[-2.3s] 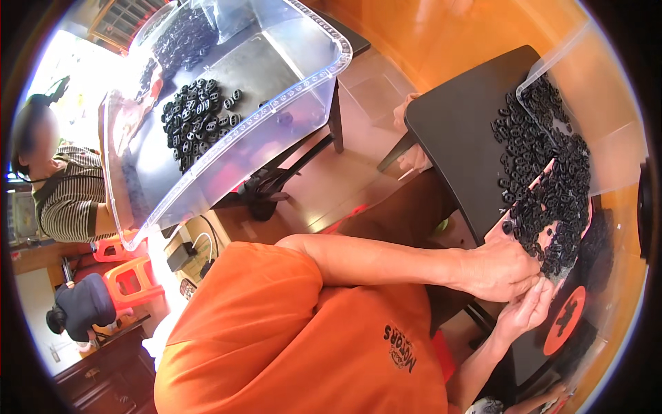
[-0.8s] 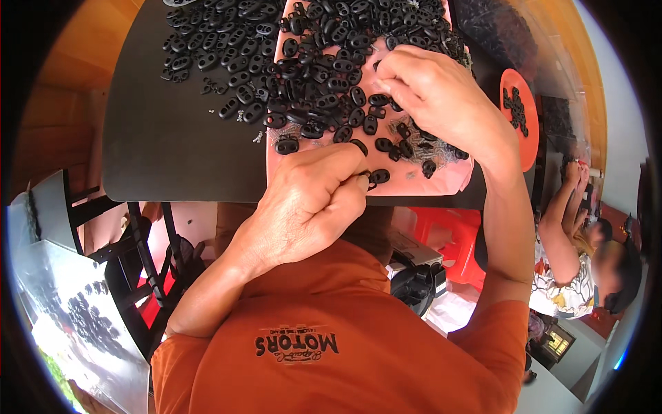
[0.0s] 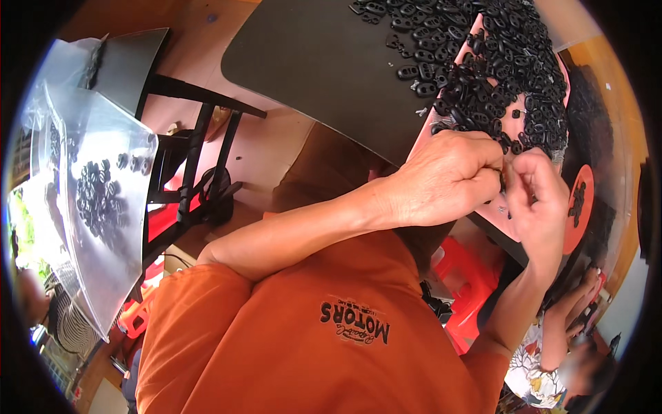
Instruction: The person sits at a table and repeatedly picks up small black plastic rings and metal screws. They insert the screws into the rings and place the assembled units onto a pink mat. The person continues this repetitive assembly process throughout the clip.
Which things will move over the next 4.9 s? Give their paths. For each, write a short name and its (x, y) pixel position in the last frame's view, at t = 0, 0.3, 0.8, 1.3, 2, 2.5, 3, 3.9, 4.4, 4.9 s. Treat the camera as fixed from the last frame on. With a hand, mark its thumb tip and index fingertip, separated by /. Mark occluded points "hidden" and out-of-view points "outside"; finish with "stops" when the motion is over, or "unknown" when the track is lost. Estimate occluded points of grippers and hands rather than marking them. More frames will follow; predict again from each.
black plastic ring insert: (503, 181) (501, 179) (498, 175) (495, 172) (487, 175) (485, 186) (474, 193) (480, 194) stops
left hand: (486, 173)/(490, 177) (481, 173)/(487, 182) (484, 166)/(489, 178) (489, 167)/(487, 174) (482, 175)/(474, 182) (477, 182)/(469, 191) (462, 188)/(459, 192) (467, 187)/(465, 193) (469, 185)/(461, 190) (471, 186)/(462, 188)
right hand: (512, 170)/(518, 171) (506, 172)/(511, 167) (505, 174)/(503, 157) (521, 170)/(516, 169) (497, 174)/(500, 184) (493, 186)/(498, 183) (480, 191)/(493, 198) (517, 174)/(517, 172) (517, 120)/(517, 119) (514, 125)/(519, 123)

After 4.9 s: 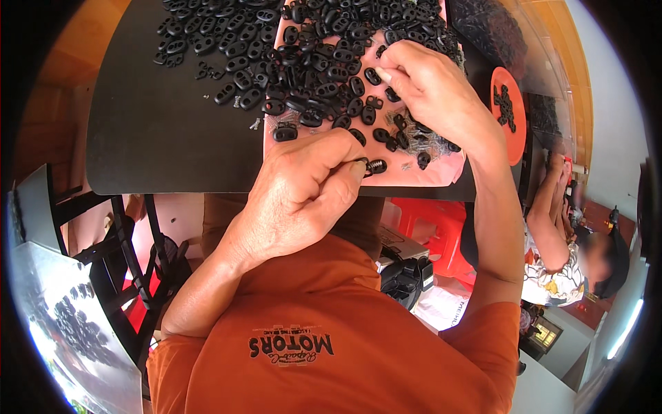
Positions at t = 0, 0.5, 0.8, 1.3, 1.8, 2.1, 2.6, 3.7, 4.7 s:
black plastic ring insert: (366, 168) (365, 163) (362, 158) (363, 159) (362, 159) (361, 156) (358, 154) hidden hidden
black oval two-hole housing: (372, 76) (374, 74) (386, 128) (381, 149) (380, 151) (373, 151) (366, 152) (370, 169) (358, 169)
left hand: (350, 167)/(341, 174) (351, 161)/(348, 171) (348, 152)/(338, 174) (349, 152)/(348, 169) (348, 154)/(349, 166) (350, 159)/(345, 168) (343, 153)/(343, 172) (352, 159)/(341, 188) (346, 162)/(331, 190)
right hand: (386, 69)/(392, 64) (381, 77)/(388, 69) (389, 121)/(410, 135) (382, 137)/(406, 152) (379, 139)/(401, 155) (373, 141)/(394, 154) (367, 144)/(378, 153) (362, 191)/(379, 151) (341, 182)/(375, 166)

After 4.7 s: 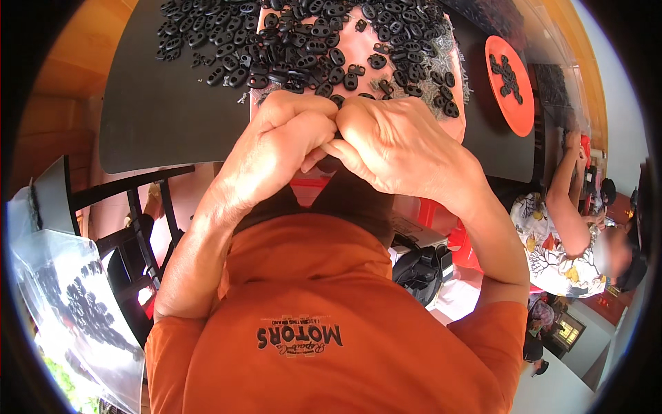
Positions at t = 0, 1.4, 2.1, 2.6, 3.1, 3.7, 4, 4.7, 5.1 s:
black plastic ring insert: hidden hidden hidden hidden (303, 142) (308, 158) (315, 156) (331, 151) (339, 149)
left hand: (324, 127)/(311, 156) (351, 134)/(331, 161) (343, 125)/(336, 148) (296, 84)/(318, 110) (280, 133)/(299, 139) (286, 163)/(311, 150) (329, 196)/(326, 196) (336, 167)/(325, 173) (333, 159)/(325, 177)
right hand: (325, 150)/(358, 133) (431, 67)/(428, 61) (369, 71)/(374, 65) (328, 131)/(331, 103) (308, 163)/(313, 127) (326, 169)/(328, 162) (350, 195)/(362, 194) (356, 167)/(367, 166) (347, 149)/(365, 146)

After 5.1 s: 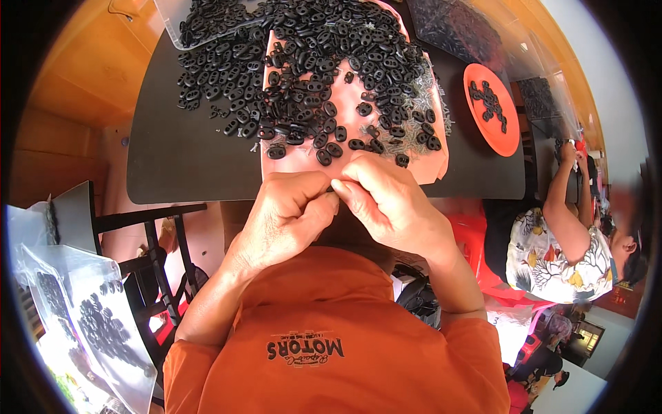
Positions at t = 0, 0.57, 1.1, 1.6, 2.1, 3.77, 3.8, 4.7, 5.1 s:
black plastic ring insert: (331, 188) (338, 166) (341, 170) (331, 165) (334, 148) (337, 151) (336, 151) (331, 161) (333, 165)
small metal spring: hidden hidden hidden hidden hidden (341, 145) (341, 145) (342, 156) (342, 160)
left hand: (327, 197)/(321, 212) (324, 164)/(319, 188) (331, 168)/(315, 183) (318, 164)/(320, 181) (328, 147)/(335, 160) (329, 152)/(336, 171) (329, 152)/(336, 172) (324, 168)/(320, 181) (324, 165)/(327, 179)
right hand: (337, 188)/(352, 185) (385, 84)/(382, 80) (378, 85)/(375, 80) (358, 96)/(359, 89) (349, 133)/(346, 131) (344, 142)/(345, 142) (343, 143)/(345, 141) (334, 153)/(346, 155) (366, 84)/(368, 81)

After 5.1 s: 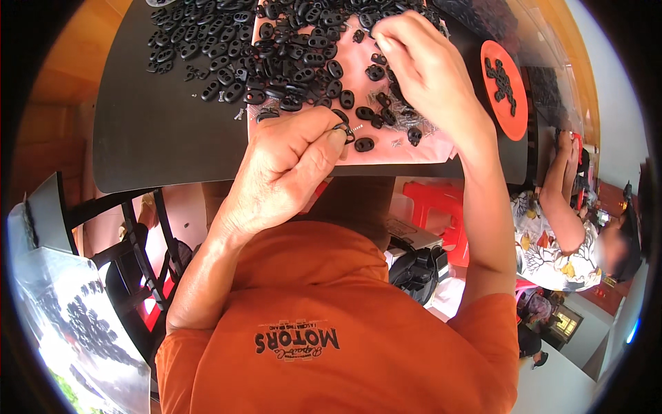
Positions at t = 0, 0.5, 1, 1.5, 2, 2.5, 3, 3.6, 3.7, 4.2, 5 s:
black oval two-hole housing: hidden hidden hidden hidden (345, 51) (344, 54) (350, 55) (356, 48) (362, 48) (353, 63) (342, 55)
right hand: (388, 42)/(391, 40) (391, 66)/(392, 58) (387, 76)/(382, 58) (349, 53)/(331, 36) (369, 56)/(353, 43) (364, 59)/(356, 47) (369, 56)/(356, 41) (375, 52)/(365, 39) (380, 49)/(375, 38) (380, 48)/(377, 42) (350, 57)/(365, 51)

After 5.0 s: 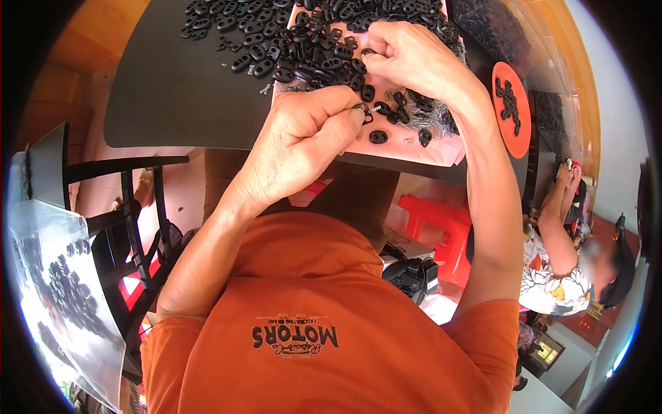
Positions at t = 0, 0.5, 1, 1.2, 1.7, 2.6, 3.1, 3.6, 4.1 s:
black oval two-hole housing: (368, 53) (384, 102) (383, 112) (381, 114) (370, 120) (369, 131) (356, 129) (368, 123) hidden
left hand: (353, 114)/(355, 131) (346, 106)/(334, 138) (354, 117)/(351, 142) (358, 120)/(348, 145) (357, 126)/(351, 152) (354, 119)/(344, 150) (340, 125)/(322, 152) (346, 116)/(343, 150) (358, 119)/(353, 155)
right hand: (375, 56)/(390, 53) (394, 91)/(390, 110) (389, 101)/(387, 117) (386, 105)/(386, 116) (374, 111)/(381, 125) (357, 148)/(379, 115) (348, 149)/(366, 128) (377, 146)/(390, 107) (416, 119)/(416, 118)

